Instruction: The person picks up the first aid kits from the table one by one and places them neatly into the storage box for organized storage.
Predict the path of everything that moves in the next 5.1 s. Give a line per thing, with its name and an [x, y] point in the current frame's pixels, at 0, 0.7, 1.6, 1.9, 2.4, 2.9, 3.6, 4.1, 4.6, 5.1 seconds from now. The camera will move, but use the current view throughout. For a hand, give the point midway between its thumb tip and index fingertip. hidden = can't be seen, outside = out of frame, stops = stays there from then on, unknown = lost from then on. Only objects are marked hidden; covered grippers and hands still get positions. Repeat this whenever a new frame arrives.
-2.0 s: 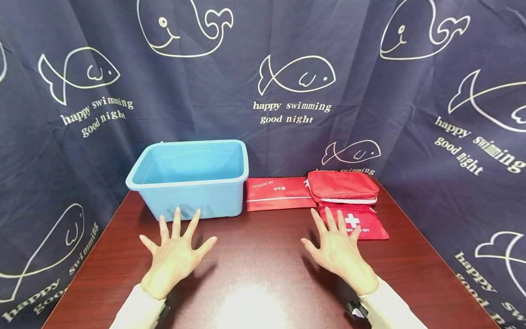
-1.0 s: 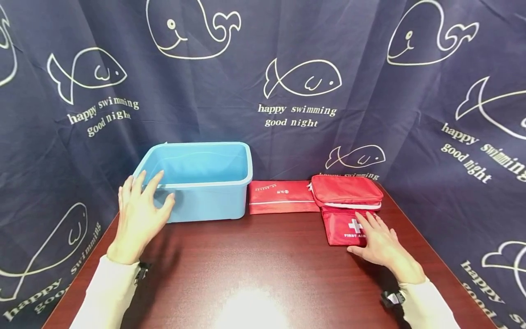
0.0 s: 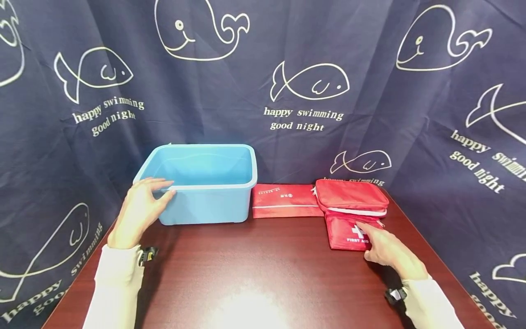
small red first aid pouch with white cross: [355, 231] [355, 228] [349, 223] [344, 218] [331, 198] [316, 179] [280, 157] [253, 142] [223, 139] [205, 140]
right hand: [366, 242] [371, 240] [375, 229] [372, 223] [362, 204] [345, 183] [304, 159] [276, 145] [247, 142] [229, 145]

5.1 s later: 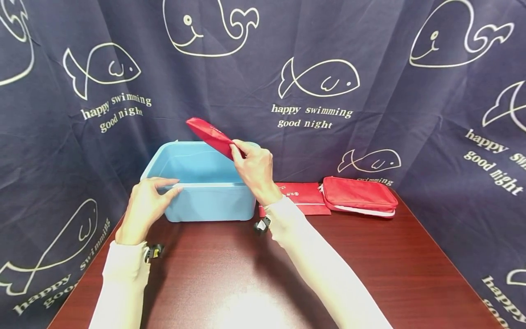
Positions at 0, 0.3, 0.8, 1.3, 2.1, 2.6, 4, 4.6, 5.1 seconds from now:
right hand: [236, 142] [235, 144] [236, 147] [234, 149] [255, 151] [285, 159] [304, 179] [302, 189] [301, 197]

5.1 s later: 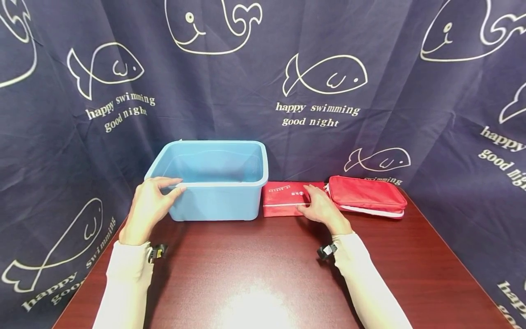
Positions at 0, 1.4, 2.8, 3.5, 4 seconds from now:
flat red first aid pouch with thin white stripe: [297, 198] [296, 197] [297, 191] [300, 183] [301, 178]
right hand: [306, 197] [304, 204] [308, 197] [316, 187] [319, 181]

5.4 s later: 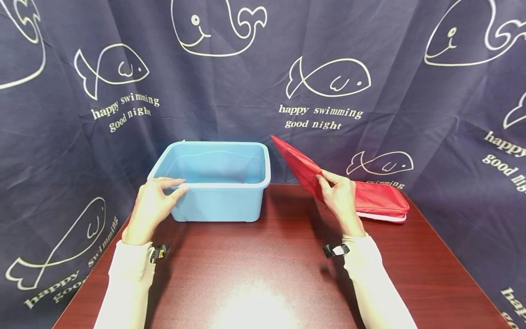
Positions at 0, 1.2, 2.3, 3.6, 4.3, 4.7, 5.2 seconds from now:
flat red first aid pouch with thin white stripe: [302, 169] [281, 148] [248, 124] [225, 135] [223, 136] [223, 138] [226, 142]
right hand: [323, 173] [305, 150] [275, 129] [248, 135] [245, 137] [245, 139] [246, 142]

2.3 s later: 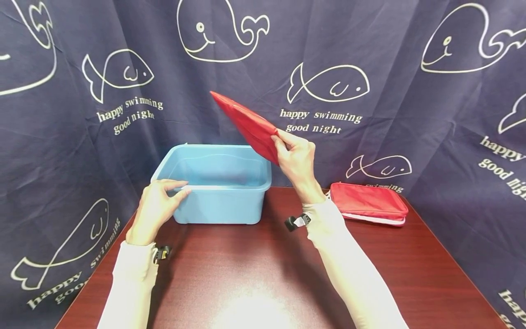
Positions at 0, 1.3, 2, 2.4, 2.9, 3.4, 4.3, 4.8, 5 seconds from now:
flat red first aid pouch with thin white stripe: [251, 128] [228, 138] [226, 140] [226, 141] [228, 145] [225, 168] [224, 184] stops
right hand: [277, 133] [250, 139] [247, 140] [247, 142] [248, 145] [243, 148] [264, 152] [280, 162] [287, 167]

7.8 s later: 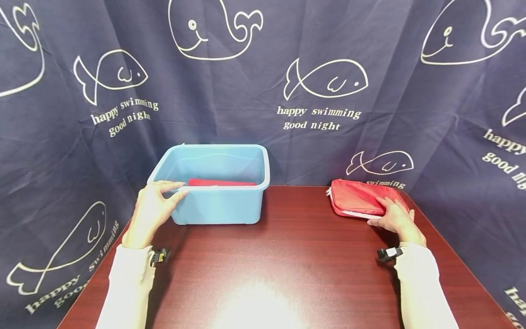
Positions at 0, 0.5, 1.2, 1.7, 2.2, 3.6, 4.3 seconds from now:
thick red first aid case with white zipper: [368, 199] [368, 199] [366, 198] [366, 197] [365, 194] [360, 173] [354, 165]
right hand: [379, 210] [385, 210] [384, 207] [385, 204] [387, 198] [386, 176] [382, 170]

